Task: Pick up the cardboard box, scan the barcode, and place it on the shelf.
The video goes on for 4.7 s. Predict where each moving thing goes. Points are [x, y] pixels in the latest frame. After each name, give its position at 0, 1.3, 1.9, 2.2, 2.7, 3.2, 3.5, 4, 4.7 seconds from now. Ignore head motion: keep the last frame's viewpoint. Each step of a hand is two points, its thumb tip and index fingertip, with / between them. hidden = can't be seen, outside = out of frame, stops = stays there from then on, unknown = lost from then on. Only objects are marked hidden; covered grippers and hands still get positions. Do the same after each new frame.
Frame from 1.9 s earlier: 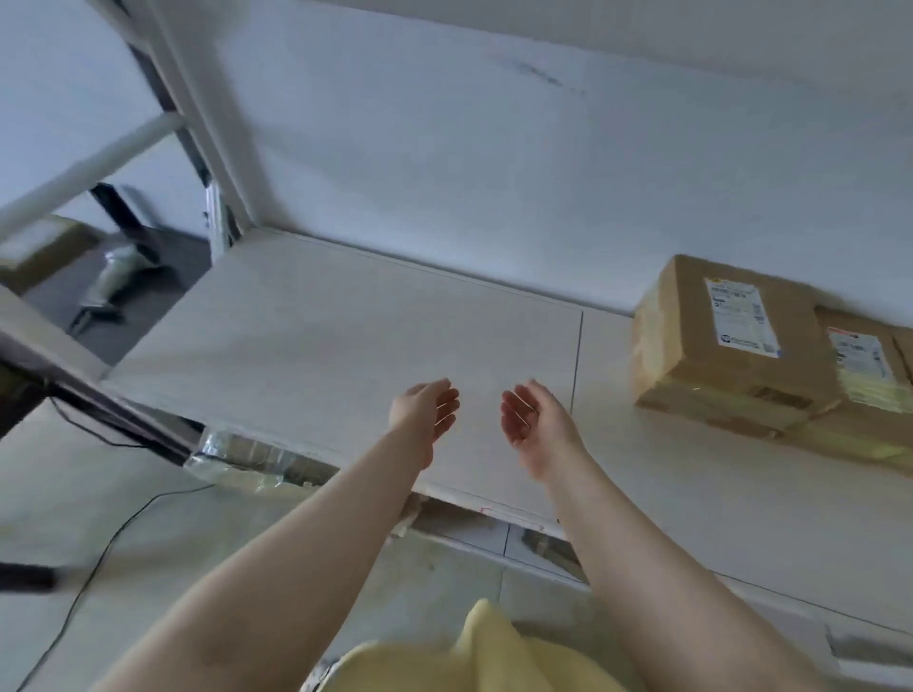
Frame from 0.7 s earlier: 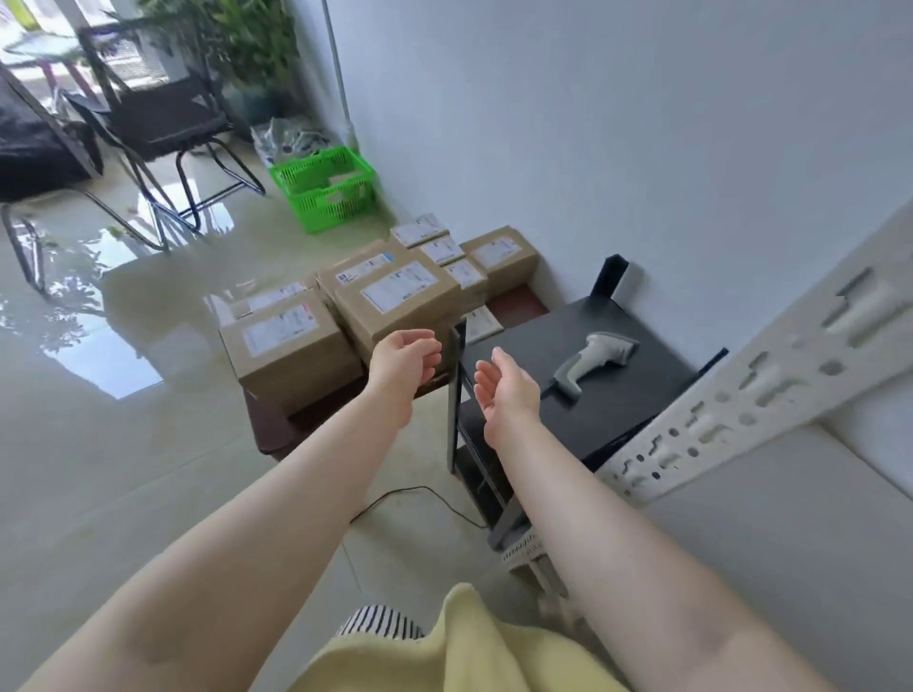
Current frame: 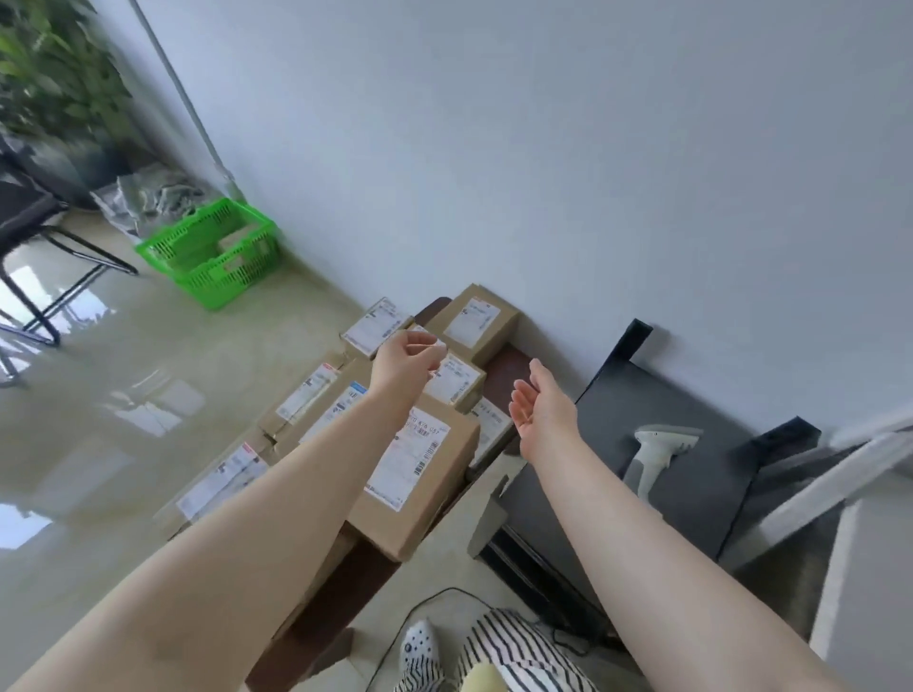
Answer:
cardboard box with red-marked label: [474, 324] [479, 324] [497, 290] [501, 285] [526, 359] [538, 381] [510, 389] [494, 349] [468, 359]
gray handheld barcode scanner: [656, 457] [656, 457] [656, 457] [656, 457] [656, 457] [657, 450] [654, 451] [629, 343] [584, 386]
left hand: [439, 350]/[435, 343] [463, 317]/[449, 298] [474, 277]/[467, 255] [466, 296]/[454, 260] [508, 382]/[478, 345] [544, 409]/[481, 358] [500, 415]/[458, 375] [483, 374]/[443, 323] [452, 385]/[415, 322]
right hand: [528, 364]/[521, 377] [481, 332]/[479, 341] [506, 296]/[505, 305] [512, 304]/[522, 310] [554, 400]/[560, 386] [639, 438]/[673, 447] [619, 473]/[671, 468] [646, 341]/[622, 357] [611, 415]/[593, 403]

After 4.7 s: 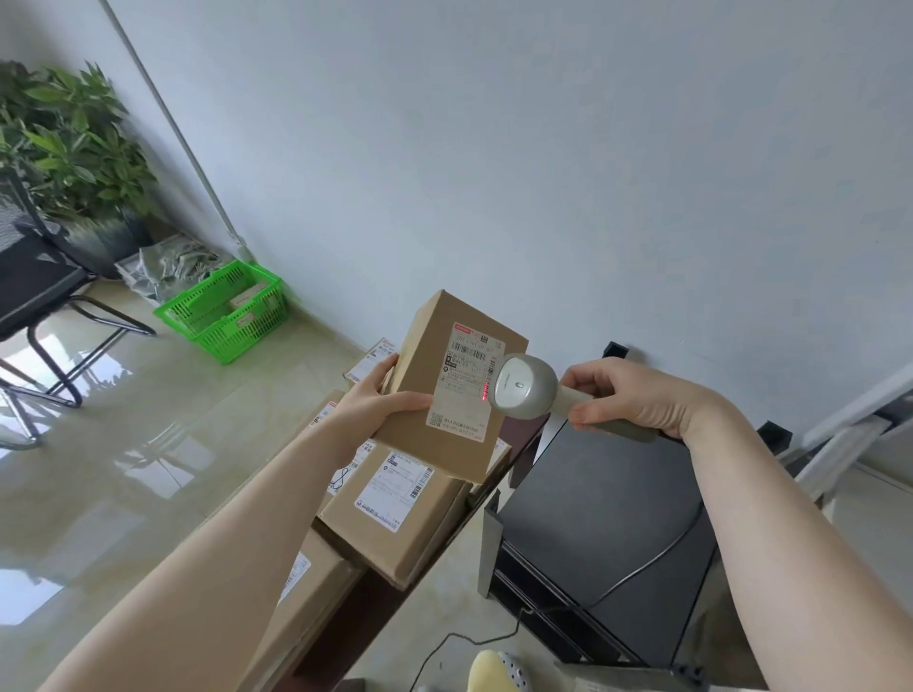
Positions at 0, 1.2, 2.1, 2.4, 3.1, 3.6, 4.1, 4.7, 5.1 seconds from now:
cardboard box with red-marked label: [454, 382] [471, 366] [488, 360] [503, 371] [510, 687] outside outside hidden hidden
gray handheld barcode scanner: [553, 397] [529, 370] [618, 464] stops
left hand: [436, 402]/[405, 353] [472, 384]/[411, 356] [472, 393]/[441, 371] [490, 402]/[454, 378] outside/[465, 608] outside outside outside outside
right hand: [569, 415]/[558, 409] [524, 359]/[508, 373] [605, 464]/[618, 475] [606, 466]/[618, 481] [546, 673]/[547, 629] outside outside unknown

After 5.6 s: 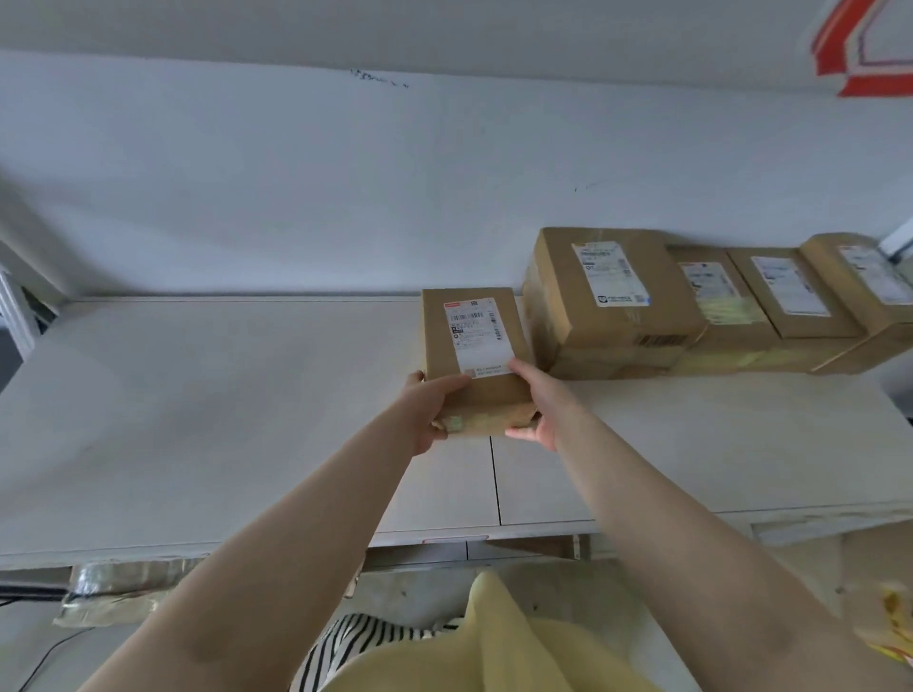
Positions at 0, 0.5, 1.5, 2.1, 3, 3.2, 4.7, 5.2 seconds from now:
cardboard box with red-marked label: [478, 354] [502, 318] [503, 301] [495, 313] hidden hidden hidden hidden
left hand: [472, 382]/[449, 382] [486, 343]/[450, 339] [481, 327]/[450, 325] [345, 385]/[350, 394] outside outside outside outside
right hand: [501, 361]/[505, 374] [528, 332]/[520, 362] [526, 317]/[528, 362] [394, 382]/[391, 400] outside outside outside outside

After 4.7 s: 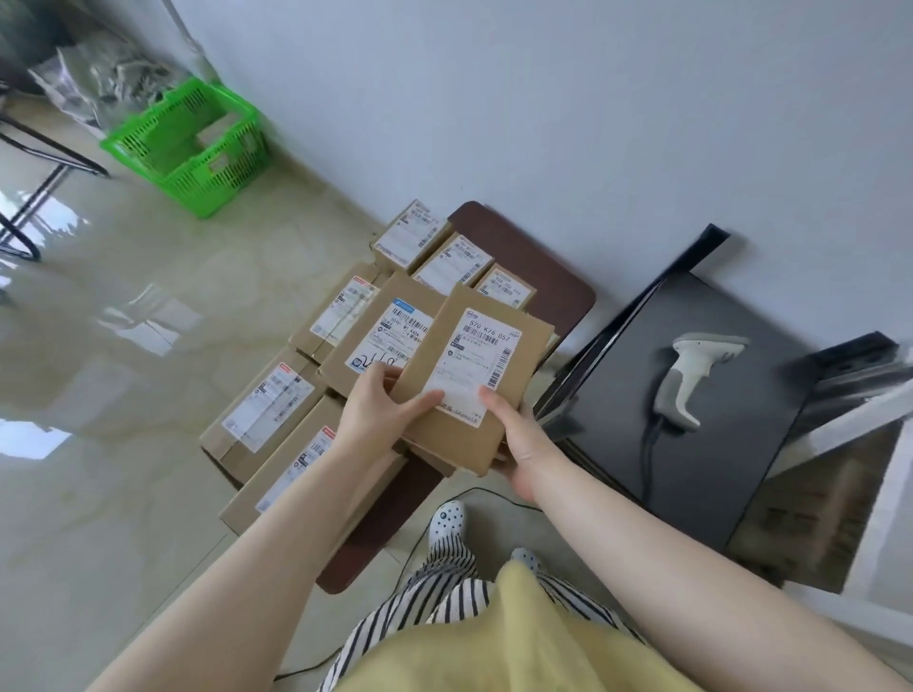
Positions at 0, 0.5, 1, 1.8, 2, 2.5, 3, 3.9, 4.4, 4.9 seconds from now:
cardboard box with white label: [471, 375] [533, 285] [582, 262] [546, 277] [544, 271] [541, 274] [538, 274] [564, 263] [541, 274] [603, 277]
gray handheld barcode scanner: [693, 370] [693, 370] [693, 370] [702, 309] [692, 287] [670, 293] [658, 275] [636, 275] [723, 351] [683, 371]
left hand: [441, 388]/[408, 376] [503, 331]/[485, 282] [571, 301]/[516, 252] [525, 311]/[481, 263] [532, 301]/[473, 253] [525, 306]/[465, 251] [524, 308]/[466, 252] [575, 299]/[488, 248] [540, 311]/[468, 269] [588, 322]/[524, 276]
right hand: [473, 389]/[493, 389] [550, 317]/[550, 283] [641, 290]/[644, 286] [702, 312]/[689, 315] [724, 293]/[677, 304] [706, 312]/[681, 311] [697, 281]/[646, 297] [656, 251]/[618, 273] [719, 341]/[724, 359] [682, 374]/[689, 384]

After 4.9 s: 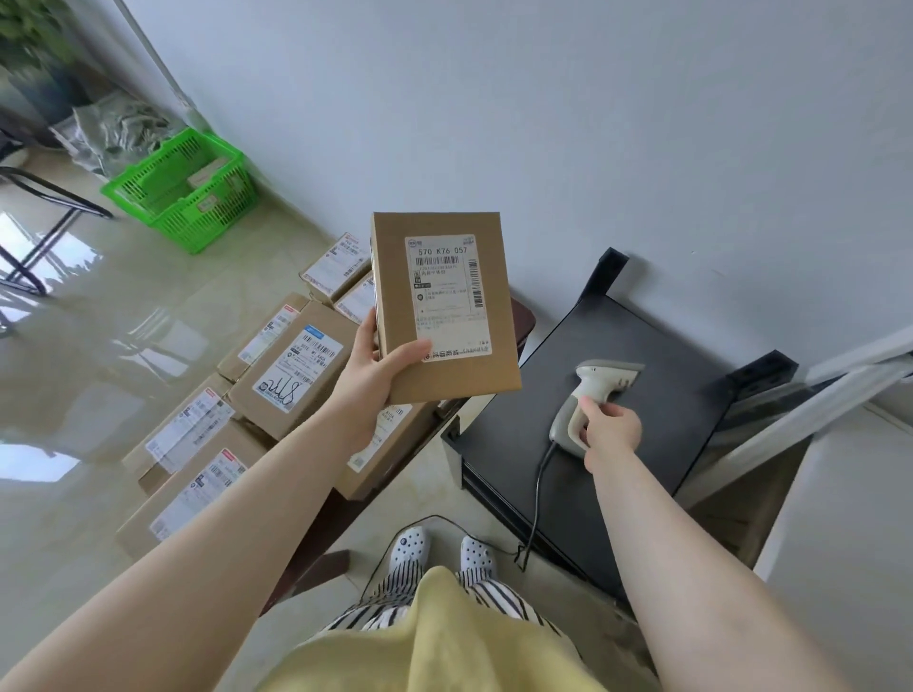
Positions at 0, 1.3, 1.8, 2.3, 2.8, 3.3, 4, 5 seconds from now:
cardboard box with white label: [445, 305] outside outside outside outside outside outside outside
left hand: [431, 348]/[389, 306] outside outside outside outside outside outside outside
right hand: [579, 398]/[591, 408] outside outside outside outside outside outside outside

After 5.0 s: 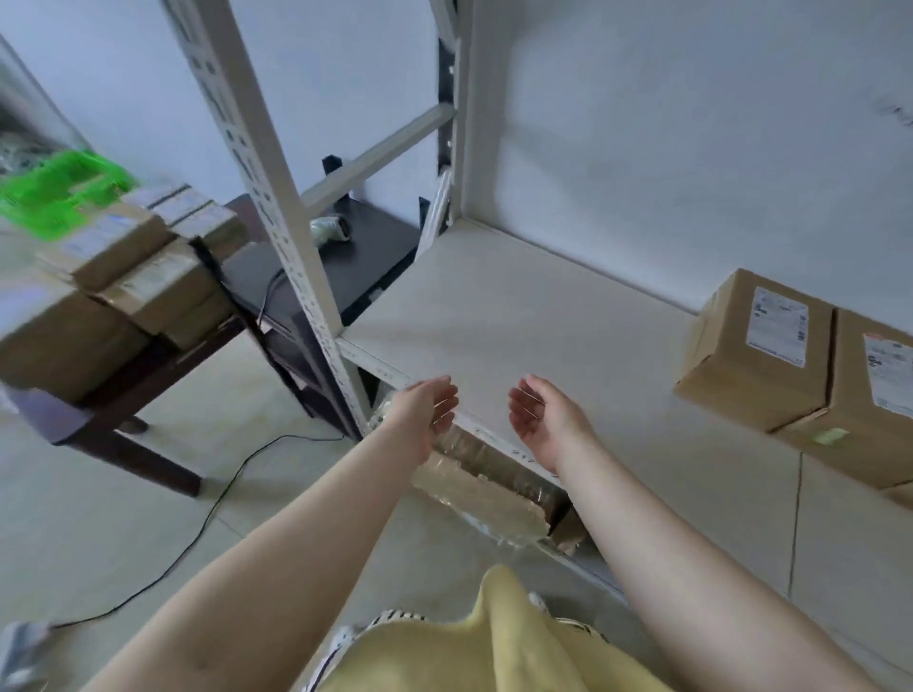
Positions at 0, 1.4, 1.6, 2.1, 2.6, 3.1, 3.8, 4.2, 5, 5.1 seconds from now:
cardboard box with blue-marked label and handwriting: [107, 243] [107, 243] [107, 243] [102, 247] [96, 232] [87, 174] [151, 141] [166, 156] [154, 170] [153, 170]
gray handheld barcode scanner: [327, 233] [327, 233] [327, 233] [327, 233] [327, 233] [327, 233] [327, 233] [327, 233] [224, 166] [185, 155]
left hand: [450, 385]/[450, 386] [12, 243]/[13, 258] [15, 224]/[8, 234] [55, 235]/[47, 235] [46, 215]/[43, 212] [36, 168]/[35, 174] [109, 132]/[118, 142] [133, 152]/[119, 153] [126, 164]/[102, 165] [127, 164]/[102, 164]
right hand: [520, 381]/[517, 389] [90, 232]/[101, 252] [80, 225]/[101, 246] [81, 234]/[121, 255] [79, 224]/[111, 235] [62, 168]/[109, 166] [135, 138]/[169, 134] [272, 192]/[298, 200] [199, 145]/[198, 161] [160, 127]/[159, 150]

